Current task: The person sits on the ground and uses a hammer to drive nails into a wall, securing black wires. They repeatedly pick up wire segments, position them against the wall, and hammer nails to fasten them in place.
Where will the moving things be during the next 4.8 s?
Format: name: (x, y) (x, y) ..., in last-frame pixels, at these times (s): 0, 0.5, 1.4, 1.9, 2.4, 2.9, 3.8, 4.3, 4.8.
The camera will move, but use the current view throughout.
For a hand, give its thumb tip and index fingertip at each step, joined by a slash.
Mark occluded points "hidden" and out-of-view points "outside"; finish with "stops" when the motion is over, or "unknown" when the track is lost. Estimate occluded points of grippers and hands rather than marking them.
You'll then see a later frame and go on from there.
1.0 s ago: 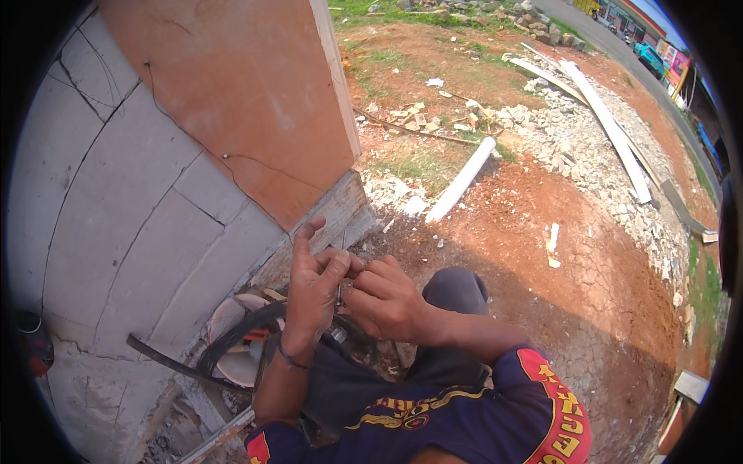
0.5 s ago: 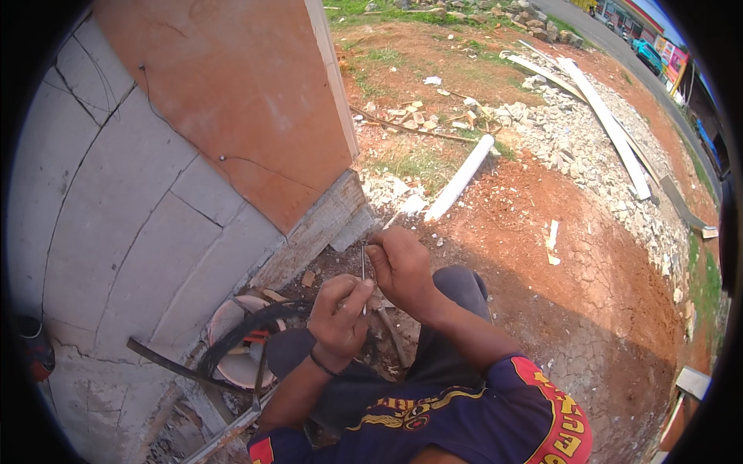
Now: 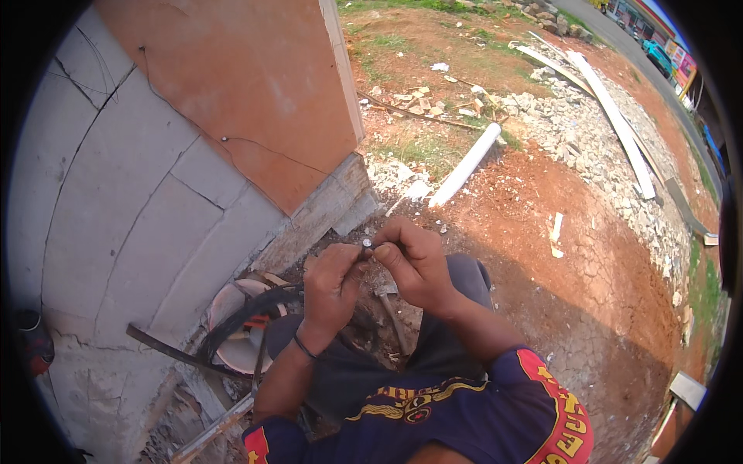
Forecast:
wooden-handled hatchet hammer: (392, 316) (392, 316) (392, 316) (390, 304) (367, 261) (315, 200) (364, 205) (302, 210) (291, 237)
steel nail: (367, 246) (355, 287) (322, 213) (299, 200) (297, 194) (296, 193) (298, 193) (291, 197) (285, 201)
short thin black wire: hidden (364, 271) (313, 206) (316, 195) (321, 186) (320, 186) (319, 188) (314, 204) (314, 204)
left hand: (362, 265)/(365, 253) (336, 272)/(347, 260) (319, 207)/(325, 209) (299, 198)/(304, 200) (293, 193)/(299, 194) (293, 194)/(297, 195) (295, 204)/(302, 204) (308, 313)/(309, 309) (332, 338)/(326, 322)
right hand: (375, 249)/(379, 249) (373, 288)/(390, 294) (335, 211)/(337, 209) (387, 323)/(402, 319) (373, 284)/(379, 286) (321, 225)/(329, 220) (335, 213)/(341, 213) (318, 224)/(327, 221) (309, 247)/(313, 242)

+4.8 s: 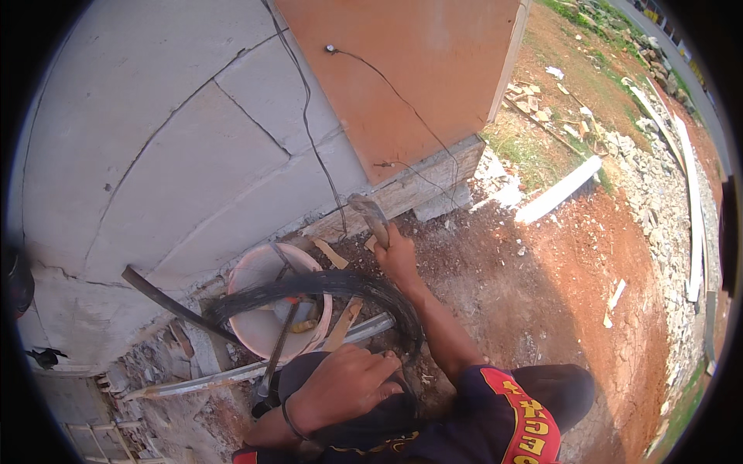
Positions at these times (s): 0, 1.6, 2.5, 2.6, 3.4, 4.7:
wooden-handled hatchet hammer: (373, 218) (449, 261) (498, 238) (498, 234) (670, 286) (536, 41)
black plastic bag: (267, 397) (267, 397) (284, 400) (282, 397) (301, 463) (547, 116)
left hand: (397, 391)/(395, 367) (369, 439)/(356, 422) (319, 393)/(301, 390) (311, 396)/(300, 393) outside (535, 118)/(539, 129)
right hand: (386, 232)/(393, 227) (452, 240)/(451, 249) (488, 230)/(495, 228) (488, 228)/(494, 225) (665, 292)/(666, 291) (547, 59)/(546, 59)

